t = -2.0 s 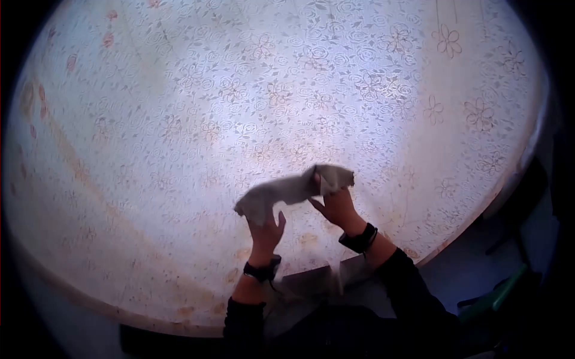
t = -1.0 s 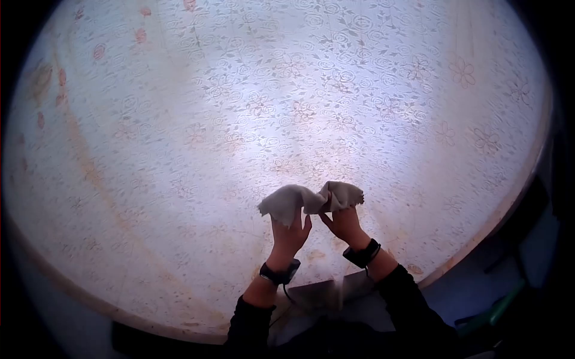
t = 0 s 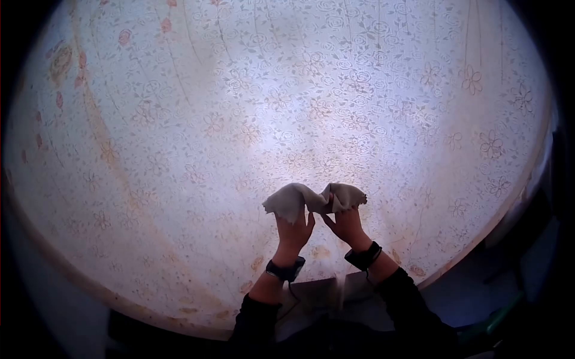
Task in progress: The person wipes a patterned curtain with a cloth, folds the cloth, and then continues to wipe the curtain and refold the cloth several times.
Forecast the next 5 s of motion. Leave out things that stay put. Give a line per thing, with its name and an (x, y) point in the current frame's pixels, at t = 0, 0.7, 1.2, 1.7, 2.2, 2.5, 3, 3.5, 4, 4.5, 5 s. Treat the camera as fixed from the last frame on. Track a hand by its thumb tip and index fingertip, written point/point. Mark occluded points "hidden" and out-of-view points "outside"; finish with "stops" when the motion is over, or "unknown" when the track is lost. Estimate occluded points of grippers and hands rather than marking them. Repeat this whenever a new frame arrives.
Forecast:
gray cleaning cloth: (315, 201) (309, 183) (308, 172) (303, 175) (290, 160) (291, 174) (278, 152) (256, 143) (254, 145) (267, 127) (260, 113)
left hand: (309, 212)/(302, 193) (297, 204)/(287, 184) (294, 199)/(281, 177) (291, 199)/(277, 177) (276, 183)/(261, 160) (282, 190)/(272, 170) (263, 166)/(251, 146) (240, 157)/(217, 136) (244, 160)/(223, 139) (271, 149)/(266, 120) (267, 131)/(260, 107)
right hand: (324, 215)/(329, 191) (321, 198)/(331, 171) (324, 188)/(336, 159) (319, 190)/(330, 161) (310, 177)/(321, 147) (307, 192)/(316, 164) (298, 172)/(306, 141) (284, 165)/(285, 132) (277, 160)/(274, 129) (279, 148)/(276, 121) (272, 136)/(272, 109)

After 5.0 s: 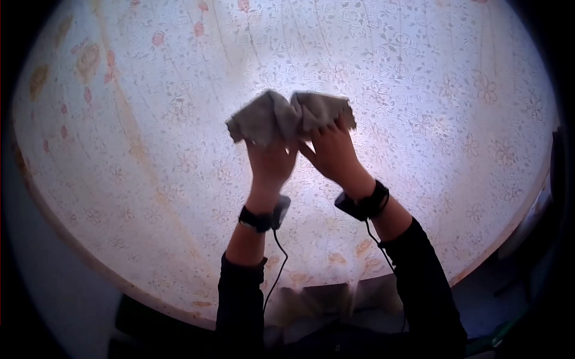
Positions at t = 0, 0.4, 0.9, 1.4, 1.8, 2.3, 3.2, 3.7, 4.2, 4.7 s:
gray cleaning cloth: (289, 118) (314, 155) (344, 111) (354, 114) (355, 200) (351, 201) (338, 231) (338, 194) (342, 207) (339, 221)
left hand: (295, 135)/(289, 112) (313, 166)/(301, 142) (336, 141)/(327, 110) (343, 149)/(332, 118) (331, 231)/(328, 210) (336, 230)/(327, 210) (325, 252)/(319, 234) (323, 213)/(309, 191) (326, 226)/(315, 206) (321, 239)/(313, 219)
right hand: (300, 141)/(300, 115) (333, 167)/(333, 143) (363, 130)/(377, 102) (379, 130)/(394, 99) (372, 204)/(382, 181) (363, 211)/(376, 189) (350, 243)/(360, 227) (350, 205)/(371, 182) (353, 215)/(372, 198) (353, 228)/(364, 213)

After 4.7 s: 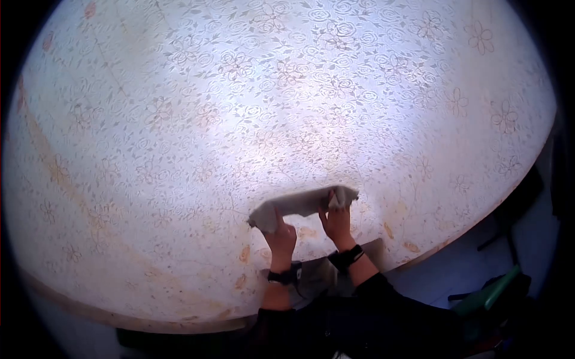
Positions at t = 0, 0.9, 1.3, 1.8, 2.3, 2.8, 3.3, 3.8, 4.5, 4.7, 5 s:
gray cleaning cloth: (303, 203) (307, 250) (310, 250) (296, 169) (293, 159) (304, 215) (303, 240) (272, 124) (296, 228) (304, 248) (297, 227)
left hand: (285, 225)/(272, 206) (300, 272)/(287, 252) (299, 268)/(289, 251) (275, 208)/(248, 181) (283, 183)/(249, 162) (294, 231)/(276, 217) (293, 260)/(280, 240) (255, 151)/(220, 125) (289, 245)/(271, 231) (297, 263)/(283, 249) (287, 252)/(270, 235)
right hand: (319, 210)/(330, 191) (326, 257)/(329, 242) (326, 257)/(331, 239) (317, 189)/(342, 154) (306, 169)/(320, 141) (317, 222)/(323, 207) (320, 253)/(326, 233) (297, 141)/(319, 102) (312, 234)/(316, 218) (320, 256)/(323, 243) (315, 247)/(323, 224)

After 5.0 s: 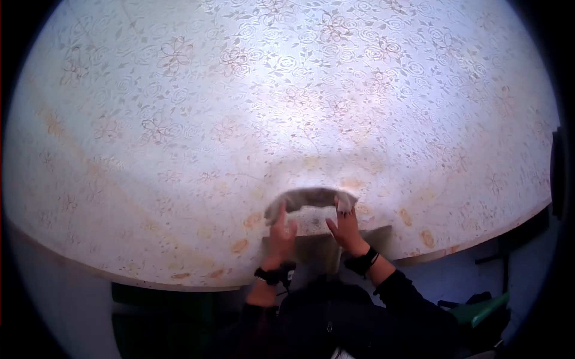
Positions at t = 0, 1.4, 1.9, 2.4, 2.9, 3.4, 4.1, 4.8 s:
gray cleaning cloth: (311, 197) (294, 199) (304, 220) (251, 12) (217, 1) (266, 115) outside (354, 203)
left hand: (297, 221)/(281, 201) (281, 215)/(264, 200) (295, 234)/(280, 218) (224, 54)/(180, 17) (194, 32)/(161, 3) (244, 151)/(215, 129) (304, 14)/outside (333, 222)/(334, 202)
right hand: (325, 221)/(337, 197) (316, 211)/(320, 195) (324, 230)/(327, 211) (308, 39)/outside outside (299, 137)/(301, 100) outside (371, 212)/(382, 194)

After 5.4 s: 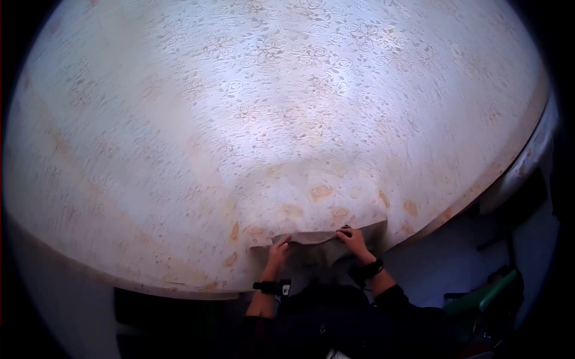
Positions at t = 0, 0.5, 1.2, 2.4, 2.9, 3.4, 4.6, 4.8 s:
gray cleaning cloth: (311, 237) (296, 223) (275, 151) (268, 119) (279, 143) (282, 161) (287, 170) (294, 193)
left hand: (286, 243)/(289, 236) (263, 233)/(264, 217) (247, 179)/(225, 156) (254, 138)/(234, 113) (268, 163)/(253, 136) (276, 172)/(264, 147) (278, 187)/(264, 168) (276, 215)/(265, 198)
right hand: (337, 234)/(338, 230) (337, 212)/(330, 205) (312, 170)/(324, 138) (285, 128)/(282, 94) (291, 154)/(289, 123) (297, 171)/(294, 149) (300, 167)/(299, 154) (315, 200)/(309, 187)

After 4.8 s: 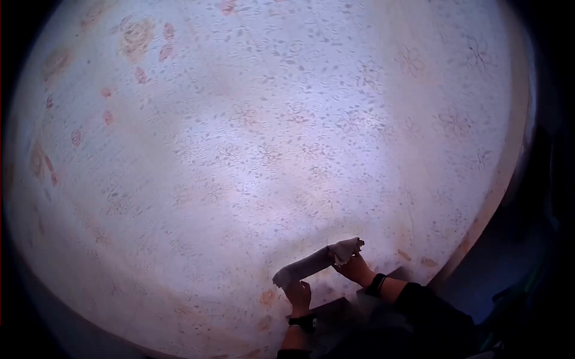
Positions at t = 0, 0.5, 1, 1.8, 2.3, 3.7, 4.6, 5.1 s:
gray cleaning cloth: (317, 260) (333, 284) (336, 283) (331, 272) (340, 269) (345, 259) (304, 199) (278, 155)
left hand: (303, 282)/(290, 269) (326, 304)/(314, 288) (323, 305)/(316, 289) (318, 292)/(310, 275) (325, 288)/(317, 271) (321, 272)/(322, 260) (292, 233)/(270, 211) (275, 184)/(253, 160)
right hand: (337, 263)/(330, 253) (347, 293)/(347, 282) (346, 290)/(348, 277) (345, 275)/(347, 258) (356, 270)/(358, 254) (348, 258)/(352, 242) (331, 211)/(346, 183) (294, 152)/(295, 121)

